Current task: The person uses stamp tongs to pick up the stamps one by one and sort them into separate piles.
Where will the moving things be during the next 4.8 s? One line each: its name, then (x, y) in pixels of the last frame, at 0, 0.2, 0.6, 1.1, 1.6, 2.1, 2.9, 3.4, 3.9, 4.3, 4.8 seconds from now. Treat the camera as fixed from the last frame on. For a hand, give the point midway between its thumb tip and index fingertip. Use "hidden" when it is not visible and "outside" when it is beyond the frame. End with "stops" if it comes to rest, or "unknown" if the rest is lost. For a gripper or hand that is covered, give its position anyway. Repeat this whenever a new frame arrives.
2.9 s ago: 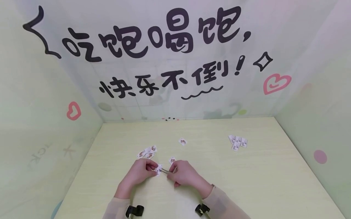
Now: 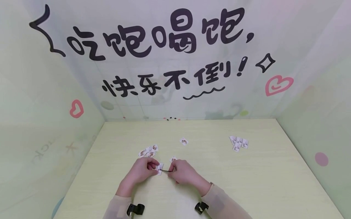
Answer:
metal stamp tongs: (167, 171) (167, 171) (183, 166) (207, 166) (208, 166) (208, 167) (208, 168) (208, 167) (209, 167) (214, 166) (220, 164)
white and purple stamp: (160, 168) (160, 169) (174, 165) (199, 164) (201, 164) (201, 165) (201, 164) (201, 164) (201, 164) (205, 162) (211, 160)
left hand: (153, 168) (153, 168) (161, 161) (190, 162) (193, 166) (193, 165) (193, 165) (193, 165) (193, 165) (195, 162) (187, 156)
right hand: (163, 174) (164, 174) (180, 168) (204, 168) (205, 168) (203, 169) (205, 170) (206, 170) (206, 169) (211, 167) (217, 166)

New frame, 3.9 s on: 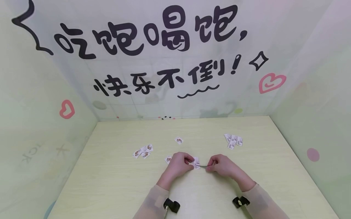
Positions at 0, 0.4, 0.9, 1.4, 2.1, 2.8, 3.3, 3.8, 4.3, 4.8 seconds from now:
metal stamp tongs: (205, 166) (209, 164) (215, 163) (217, 162) (218, 162) (221, 160) (222, 159) (228, 159) (233, 156) (237, 154)
white and purple stamp: (196, 163) (200, 161) (206, 159) (208, 158) (209, 158) (212, 156) (213, 155) (218, 153) (225, 150) (230, 148)
left hand: (188, 164) (190, 162) (182, 155) (159, 150) (135, 147) (139, 150) stops
right hand: (202, 168) (206, 166) (212, 164) (213, 164) (215, 163) (218, 163) (219, 162) (223, 161) (229, 158) (234, 157)

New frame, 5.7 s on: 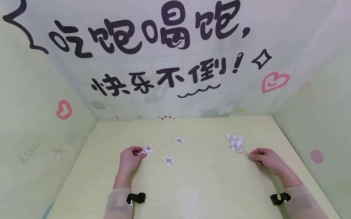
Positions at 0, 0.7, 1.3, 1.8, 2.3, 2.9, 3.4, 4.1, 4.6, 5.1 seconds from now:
metal stamp tongs: (247, 153) (248, 153) (248, 154) (249, 156) (250, 157) (222, 152) (180, 155) (155, 148) (150, 146) (149, 147)
right hand: (243, 155) (244, 155) (244, 156) (246, 158) (247, 159) (217, 154) (177, 158) (150, 149) (146, 147) (146, 148)

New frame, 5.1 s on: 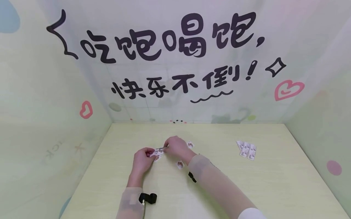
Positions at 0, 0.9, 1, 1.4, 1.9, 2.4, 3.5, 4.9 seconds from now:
metal stamp tongs: (162, 148) (161, 147) (161, 148) (161, 149) (161, 150) (162, 150) (159, 145) (172, 144)
white and purple stamp: (156, 153) (155, 153) (155, 153) (155, 152) (155, 153) (156, 152) (156, 149) (165, 147)
right hand: (159, 149) (158, 148) (158, 148) (158, 150) (158, 151) (158, 151) (157, 147) (169, 146)

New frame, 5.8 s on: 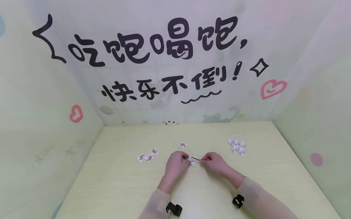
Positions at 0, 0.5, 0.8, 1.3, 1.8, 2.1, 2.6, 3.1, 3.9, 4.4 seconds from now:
metal stamp tongs: (199, 159) (199, 161) (200, 163) (200, 164) (200, 164) (200, 164) (202, 164) (210, 163) (240, 158) (246, 158)
white and purple stamp: (191, 162) (192, 163) (192, 163) (192, 163) (192, 164) (192, 163) (194, 163) (201, 160) (232, 155) (238, 154)
left hand: (184, 159) (185, 161) (185, 162) (185, 162) (186, 162) (186, 161) (188, 160) (191, 159) (212, 162) (218, 165)
right hand: (195, 161) (196, 163) (197, 165) (197, 166) (197, 166) (197, 166) (199, 166) (206, 164) (236, 161) (242, 161)

